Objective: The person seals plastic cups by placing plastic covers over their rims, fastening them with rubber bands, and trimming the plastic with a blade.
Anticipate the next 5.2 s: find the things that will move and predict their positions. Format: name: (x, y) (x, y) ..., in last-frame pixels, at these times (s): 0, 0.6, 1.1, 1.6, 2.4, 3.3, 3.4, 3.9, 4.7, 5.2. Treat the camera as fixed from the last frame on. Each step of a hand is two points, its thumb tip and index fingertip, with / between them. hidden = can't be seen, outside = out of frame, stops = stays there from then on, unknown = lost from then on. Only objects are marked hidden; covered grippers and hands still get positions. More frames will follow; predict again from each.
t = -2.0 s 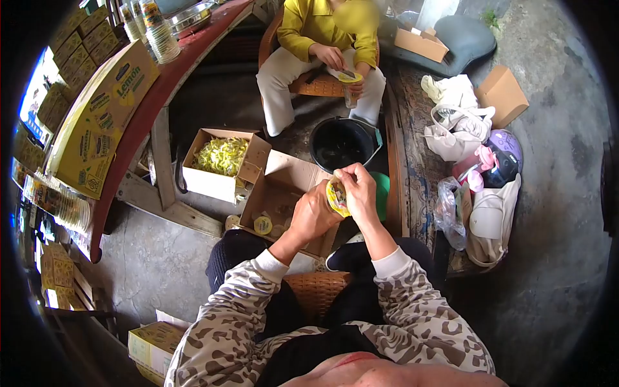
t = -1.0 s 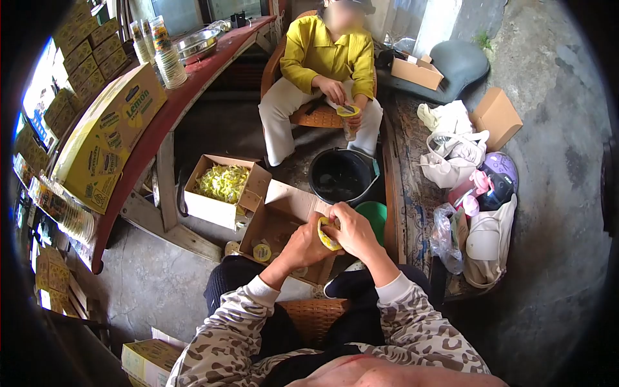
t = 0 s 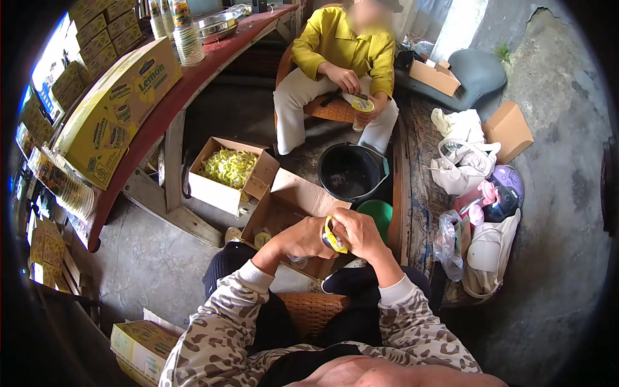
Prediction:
clear plastic cup with yellow rim: (330, 235) (342, 226) (338, 220) (331, 215) (328, 231) (334, 224) (332, 227) (335, 229) (342, 231) (341, 234)
yellow printed plastic cup cover: (335, 235) (347, 226) (340, 218) (333, 214) (333, 231) (340, 224) (337, 226) (340, 229) (347, 228) (348, 230)
left hand: (333, 259)/(336, 238) (349, 240)/(336, 222) (343, 236)/(334, 205) (342, 230)/(327, 204) (337, 243)/(327, 224) (340, 236)/(328, 219) (338, 239)/(330, 218) (336, 243)/(332, 220) (346, 253)/(342, 217) (346, 257)/(349, 235)
right hand: (335, 225)/(339, 222) (352, 199)/(354, 204) (394, 186)/(385, 191) (357, 198)/(359, 202) (333, 221)/(337, 217) (339, 208)/(343, 213) (336, 213)/(344, 214) (337, 217)/(345, 218) (349, 203)/(351, 206) (348, 201)/(341, 208)

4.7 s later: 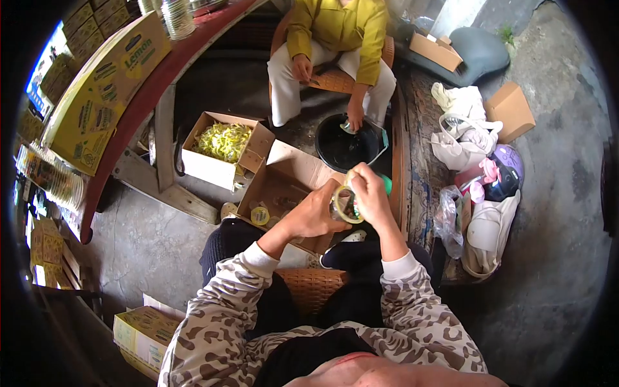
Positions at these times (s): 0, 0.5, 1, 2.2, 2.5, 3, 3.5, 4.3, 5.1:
clear plastic cup with yellow rim: (343, 204) (342, 207) (342, 204) (334, 203) (345, 199) (337, 211) (339, 211) (332, 213) (342, 204)
left hand: (347, 228)/(342, 190) (348, 232)/(350, 209) (353, 223)/(347, 199) (338, 224)/(334, 203) (351, 211)/(341, 189) (347, 243)/(346, 207) (344, 238)/(342, 213) (340, 237)/(338, 216) (344, 220)/(336, 201)
right hand: (351, 174)/(353, 178) (350, 173)/(342, 180) (406, 157)/(401, 160) (339, 192)/(343, 188) (353, 171)/(349, 179) (338, 190)/(343, 190) (338, 189)/(345, 190) (334, 198)/(340, 197) (346, 177)/(346, 183)

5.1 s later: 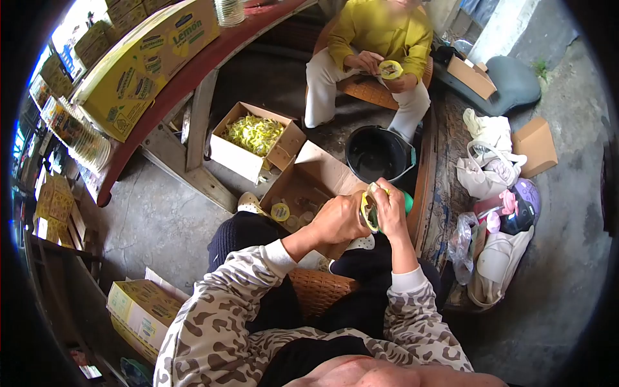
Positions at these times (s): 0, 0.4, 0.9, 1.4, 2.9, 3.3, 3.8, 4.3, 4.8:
clear plastic cup with yellow rim: (367, 212) (370, 210) (373, 212) (327, 165) (303, 145) (308, 149) (315, 149) (330, 153) (304, 134)
yellow printed plastic cup cover: (372, 202) (377, 200) (385, 191) (428, 178) (272, 129) hidden hidden hidden hidden
left hand: (367, 228)/(361, 208) (372, 225)/(364, 202) (373, 227)/(369, 203) (342, 177)/(331, 155) (316, 153)/(296, 129) (321, 155)/(301, 132) (327, 153)/(308, 133) (342, 161)/(324, 139) (324, 140)/(307, 125)
right hand: (375, 187)/(374, 193) (385, 180)/(382, 189) (396, 175)/(390, 183) (435, 174)/(424, 171) (273, 144)/(275, 139) (271, 129)/(271, 133) (265, 133)/(269, 126) (265, 133)/(267, 124) (333, 160)/(334, 155)

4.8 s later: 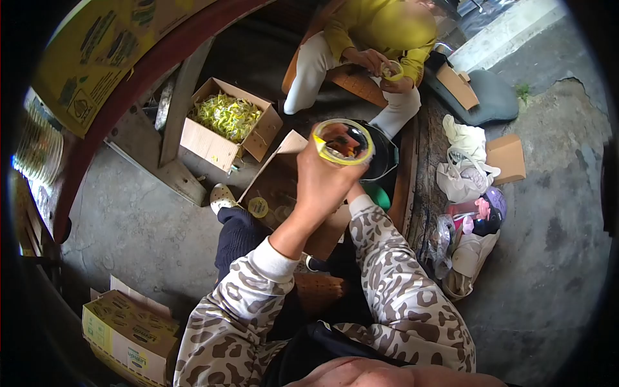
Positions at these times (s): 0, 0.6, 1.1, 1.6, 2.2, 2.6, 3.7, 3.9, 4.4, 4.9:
clear plastic cup with yellow rim: (341, 143) (350, 157) (352, 165) (363, 168) (363, 165) (364, 166) (363, 165) (364, 168) (366, 178) (369, 176)
small metal blade: hidden hidden hidden hidden hidden hidden (388, 171) (385, 172) (395, 179) (396, 187)
black plastic bucket: (373, 153) (363, 151) (357, 153) (367, 153) stops
left hand: (367, 155)/(346, 132) (367, 169)/(352, 149) (364, 178)/(354, 157) (369, 180)/(364, 157) (375, 180)/(367, 157) (377, 178)/(367, 154) (379, 183)/(365, 154) (379, 185)/(362, 155) (384, 198)/(370, 171) (378, 197)/(372, 166)
right hand: (322, 155)/(322, 149) (349, 169)/(349, 166) (341, 175)/(339, 174) (339, 170)/(342, 170) (404, 185)/(408, 184) (426, 214)/(432, 216) (388, 184)/(389, 181) (389, 186)/(392, 182) (401, 190)/(407, 186) (397, 194)/(402, 191)

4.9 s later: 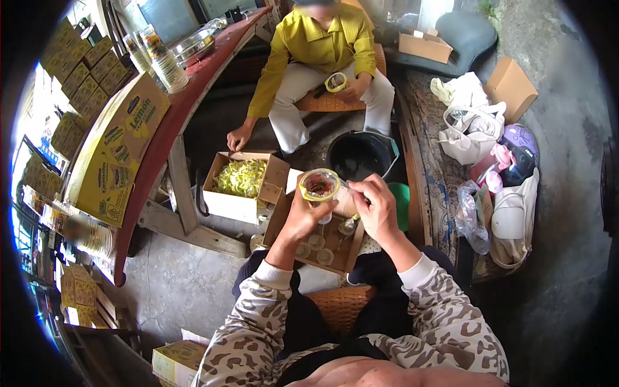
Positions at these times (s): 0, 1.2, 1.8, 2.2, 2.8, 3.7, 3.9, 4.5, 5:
small metal blade: (346, 186) (326, 191) (328, 189) (341, 188) (344, 187) (342, 186) (343, 189) stops
left hand: (335, 202)/(322, 176) (319, 195)/(297, 167) (322, 195)/(297, 175) (326, 195)/(304, 177) (331, 200)/(315, 184) (332, 197)/(312, 181) (333, 198)/(312, 182) (329, 197)/(307, 181) (333, 199)/(312, 184)
right hand: (354, 191)/(353, 187) (343, 203)/(343, 199) (342, 206)/(340, 197) (346, 204)/(345, 196) (346, 201)/(347, 196) stops

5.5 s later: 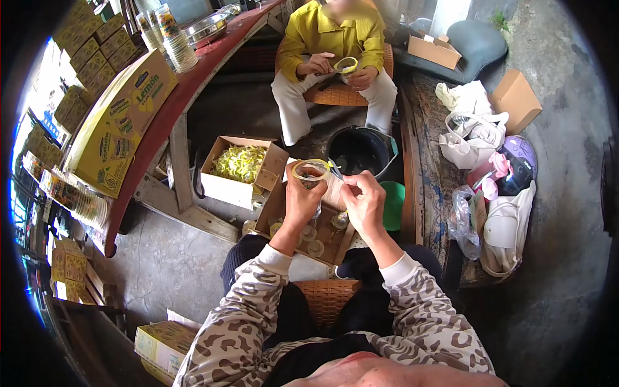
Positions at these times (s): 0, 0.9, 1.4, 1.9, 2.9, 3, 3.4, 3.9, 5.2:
clear plastic cup with yellow rim: (311, 173) (318, 180) (316, 179) (320, 178) (319, 178) (317, 178) (325, 184) (321, 183) (310, 170)
left hand: (322, 182)/(305, 163) (330, 188)/(318, 168) (330, 187)/(318, 166) (332, 192)/(321, 166) (335, 187)/(322, 171) (333, 186)/(320, 170) (338, 193)/(328, 178) (334, 192)/(325, 176) (320, 184)/(308, 159)

